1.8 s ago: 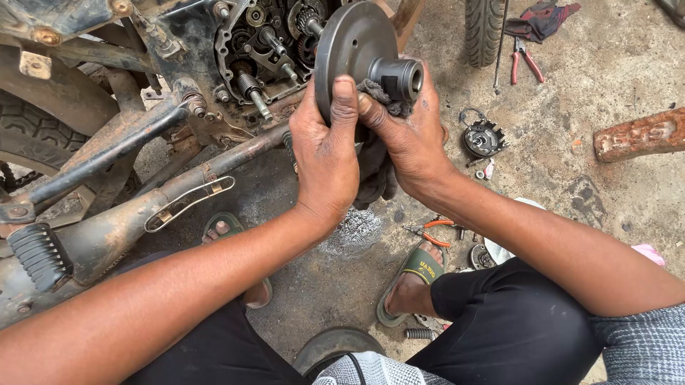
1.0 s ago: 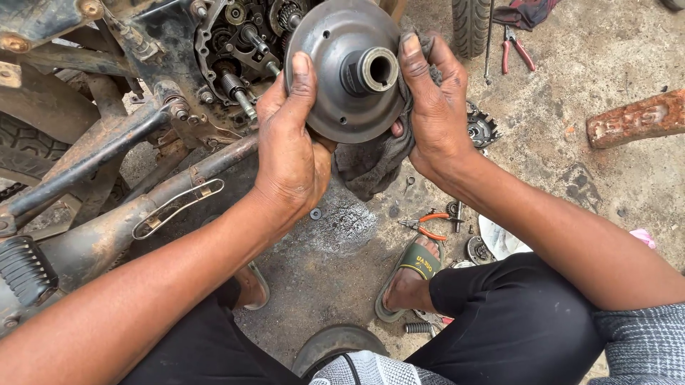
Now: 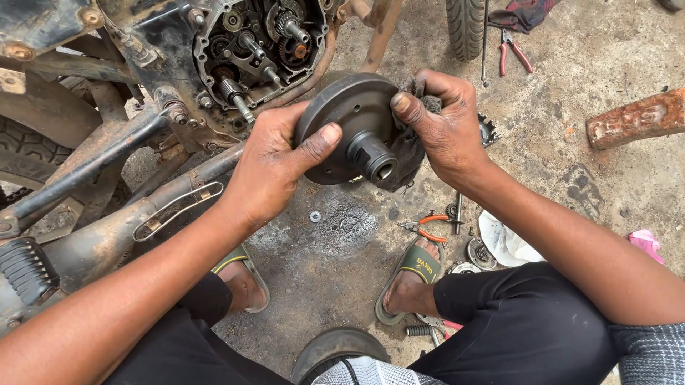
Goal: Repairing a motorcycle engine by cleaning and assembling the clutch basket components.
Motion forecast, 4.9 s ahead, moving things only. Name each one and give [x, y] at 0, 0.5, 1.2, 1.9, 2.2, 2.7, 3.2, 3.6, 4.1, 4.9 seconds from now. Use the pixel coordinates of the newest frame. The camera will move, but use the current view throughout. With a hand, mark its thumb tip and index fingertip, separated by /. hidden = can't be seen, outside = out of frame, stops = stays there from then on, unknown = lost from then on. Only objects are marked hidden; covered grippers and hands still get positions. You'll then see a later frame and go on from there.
round metal rotor with hub: [351, 130] [357, 167] [354, 155] [365, 162] [352, 165] [333, 155] [352, 88] [347, 101] [344, 149] [340, 161]
dark grey rag: [409, 144] [398, 109] [417, 122] [437, 101] [384, 116] [380, 144] [401, 115] [398, 128] [386, 114] [378, 132]
left hand: [340, 128]/[348, 127] [368, 167]/[363, 161] [353, 154]/[357, 148] [360, 149]/[369, 149] [352, 136]/[362, 146] [342, 128]/[349, 130] [295, 96]/[326, 87] [287, 95]/[300, 124] [319, 99]/[308, 135] [343, 111]/[331, 131]
right hand: [393, 102]/[409, 119] [360, 137]/[394, 106] [390, 145]/[398, 105] [445, 33]/[466, 38] [370, 120]/[385, 98] [366, 133]/[369, 140] [413, 75]/[395, 78] [385, 110]/[392, 103] [360, 116]/[379, 83] [351, 135]/[369, 114]

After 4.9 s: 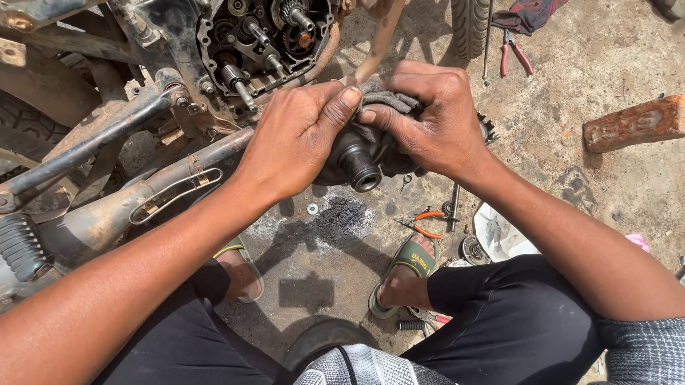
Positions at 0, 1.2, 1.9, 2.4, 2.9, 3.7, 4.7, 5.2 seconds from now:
round metal rotor with hub: [351, 144] [349, 139] [351, 133] [358, 139] [355, 139] [357, 142] [357, 154] [384, 92]
dark grey rag: [391, 118] [394, 109] [406, 108] [427, 76] [415, 105] [386, 126] [382, 153] [430, 96]
left hand: [358, 91]/[343, 114] [340, 92]/[342, 88] [342, 82]/[339, 99] [346, 85]/[335, 117] [344, 83]/[340, 115] [350, 79]/[346, 109] [364, 88]/[353, 118] [356, 93]/[369, 84]
right hand: [364, 119]/[382, 99] [365, 120]/[388, 87] [376, 116]/[397, 89] [434, 8]/[460, 32] [388, 94]/[392, 78] [393, 119]/[404, 130] [384, 123]/[374, 110] [442, 49]/[444, 56]

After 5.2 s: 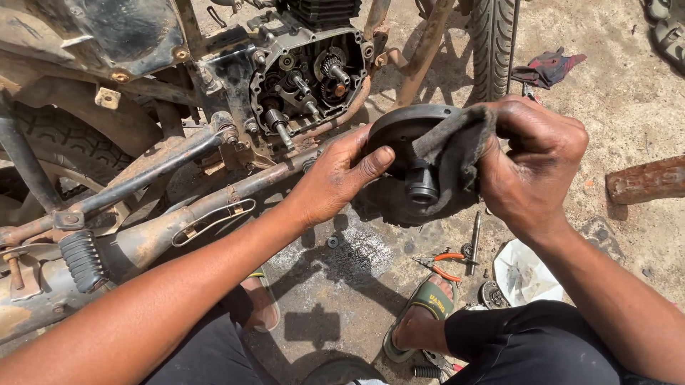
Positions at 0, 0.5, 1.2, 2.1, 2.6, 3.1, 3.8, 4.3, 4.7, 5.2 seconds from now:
round metal rotor with hub: [414, 150] [399, 173] [385, 177] [391, 192] [385, 181] [387, 201] [411, 147] [403, 205] [393, 192] [393, 210]
dark grey rag: [455, 155] [432, 160] [413, 163] [409, 180] [415, 174] [406, 230] [440, 179] [415, 193] [420, 190] [417, 208]
left hand: [390, 150]/[401, 140] [401, 157]/[386, 164] [392, 148]/[375, 163] [402, 153]/[379, 170] [394, 142]/[375, 156] [404, 156]/[385, 165] [380, 143]/[379, 150] [406, 159]/[386, 180] [406, 150]/[374, 169] [411, 153]/[399, 155]
right hand: [466, 119]/[467, 122] [432, 144]/[428, 140] [417, 154]/[420, 131] [408, 166]/[405, 138] [419, 165]/[422, 143] [406, 174]/[415, 167] [460, 133]/[448, 136] [417, 175]/[428, 169] [433, 181]/[439, 176] [409, 189]/[431, 179]

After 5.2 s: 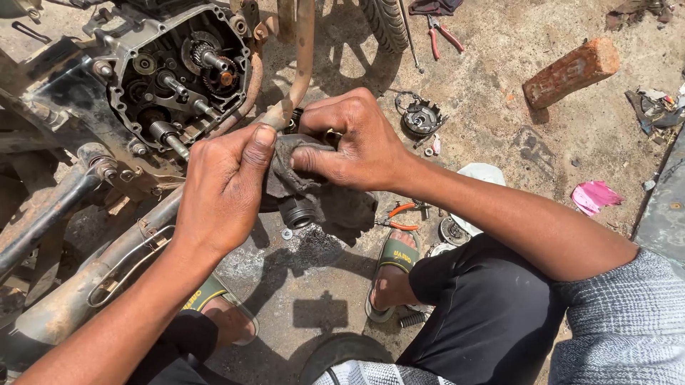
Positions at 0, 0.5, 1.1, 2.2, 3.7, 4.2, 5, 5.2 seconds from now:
round metal rotor with hub: [285, 192] [296, 136] [282, 131] [294, 140] [306, 167] [248, 109] [204, 129] [169, 133]
dark grey rag: [310, 182] [361, 96] [277, 191] [309, 210] [286, 262] [280, 131] [335, 131] [337, 164]
left hand: [274, 126]/[275, 130] [175, 116]/[292, 91] [234, 123]/[270, 66] [311, 170]/[285, 87] [321, 216]/[321, 124] [250, 88]/[239, 51] [174, 94]/[195, 53] [94, 94]/[161, 47]
right hand: [293, 164]/[315, 145] [336, 76]/[328, 83] [279, 138]/[264, 65] [286, 175]/[281, 119] [297, 193]/[271, 174] [273, 141]/[263, 94] [327, 116]/[344, 109] [333, 96]/[353, 78]

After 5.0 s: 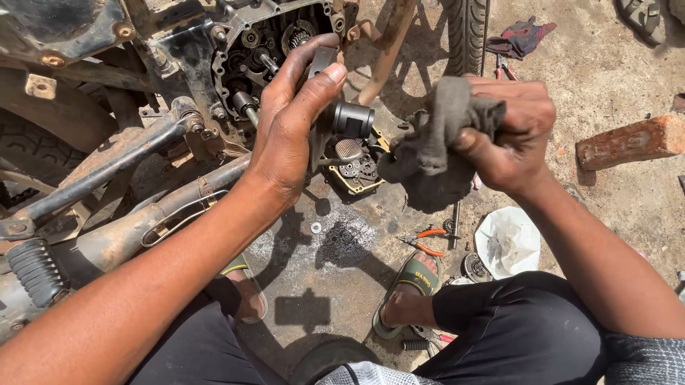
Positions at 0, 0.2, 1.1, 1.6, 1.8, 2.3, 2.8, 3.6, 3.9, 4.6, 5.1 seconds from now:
round metal rotor with hub: [330, 107] [308, 102] [310, 109] [318, 95] [314, 73] [306, 82] [395, 188] [389, 162] [393, 141] [351, 136] [362, 139]
dark grey rag: [444, 139] [432, 170] [386, 155] [412, 208] [435, 225] [362, 175] [377, 199] [395, 229] [390, 209] [389, 142] [384, 203]
left hand: [328, 70]/[339, 39] [276, 53]/[321, 27] [284, 62]/[331, 31] [325, 105]/[321, 22] [327, 95]/[298, 12] [275, 36]/[288, 5] [392, 239]/[441, 162] [363, 119]/[390, 140] [358, 105]/[384, 123] [333, 84]/[342, 126] [356, 90]/[349, 132]
right hand: [443, 124]/[458, 121] [451, 107]/[473, 95] [376, 162]/[381, 137] [404, 153]/[383, 127] [420, 138]/[409, 100] [365, 169]/[346, 132] [392, 220]/[360, 182] [386, 166]/[384, 148] [391, 146]/[387, 123] [381, 158]/[364, 125] [387, 176]/[361, 157]

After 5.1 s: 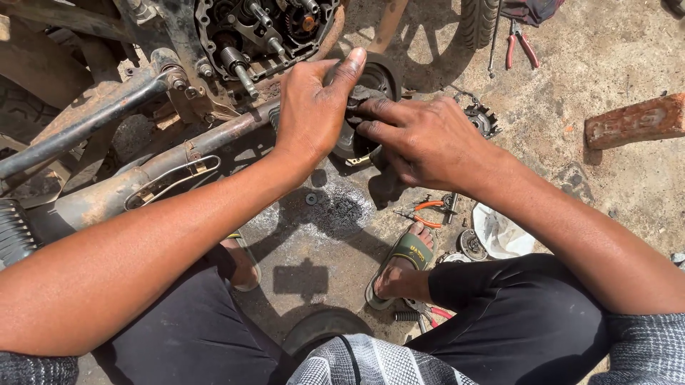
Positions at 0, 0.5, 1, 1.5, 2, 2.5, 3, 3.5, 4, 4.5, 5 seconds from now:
round metal rotor with hub: [366, 105] [364, 90] [363, 121] [357, 109] [352, 108] [360, 116] [379, 111] [384, 114] [386, 118] [392, 124] [394, 120]
dark grey rag: [385, 176] [368, 176] [360, 130] [360, 141] [357, 183] [378, 172] [408, 171] [404, 166] [398, 147] [402, 174] [404, 169]
left hand: [363, 49]/[352, 97] [383, 65]/[366, 80] [370, 79]/[359, 109] [354, 58]/[346, 98] [343, 57]/[342, 91] [357, 60]/[349, 105] [377, 55]/[367, 100] [384, 57]/[378, 98] [391, 66]/[377, 111] [406, 71]/[388, 110] [405, 61]/[386, 104]
right hand: [390, 148]/[364, 126] [392, 128]/[382, 97] [387, 156]/[373, 143] [368, 140]/[360, 123] [362, 143]/[351, 131] [375, 130]/[366, 102] [402, 110]/[405, 95] [392, 137]/[381, 112] [393, 123]/[408, 112] [395, 134]/[408, 114] [401, 121]/[423, 107]

